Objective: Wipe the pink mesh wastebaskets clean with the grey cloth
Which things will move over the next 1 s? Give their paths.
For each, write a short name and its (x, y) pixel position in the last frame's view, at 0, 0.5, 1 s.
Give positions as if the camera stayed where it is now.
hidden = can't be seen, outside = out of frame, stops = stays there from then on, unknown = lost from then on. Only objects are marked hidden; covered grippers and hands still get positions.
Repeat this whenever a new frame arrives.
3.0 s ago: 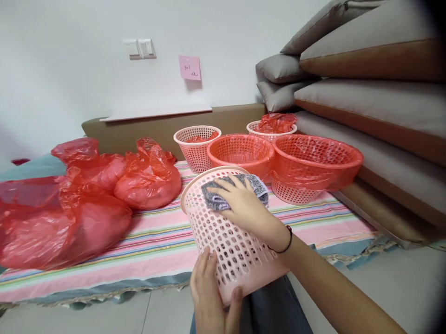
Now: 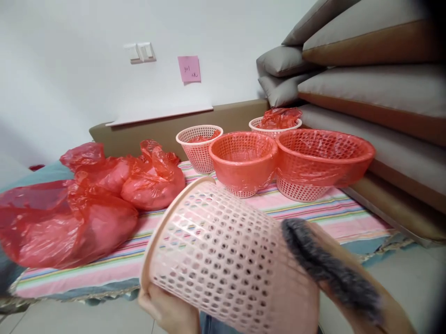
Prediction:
pink mesh wastebasket: (230, 257) (244, 262) (269, 270)
grey cloth: (328, 267) (319, 256) (309, 245)

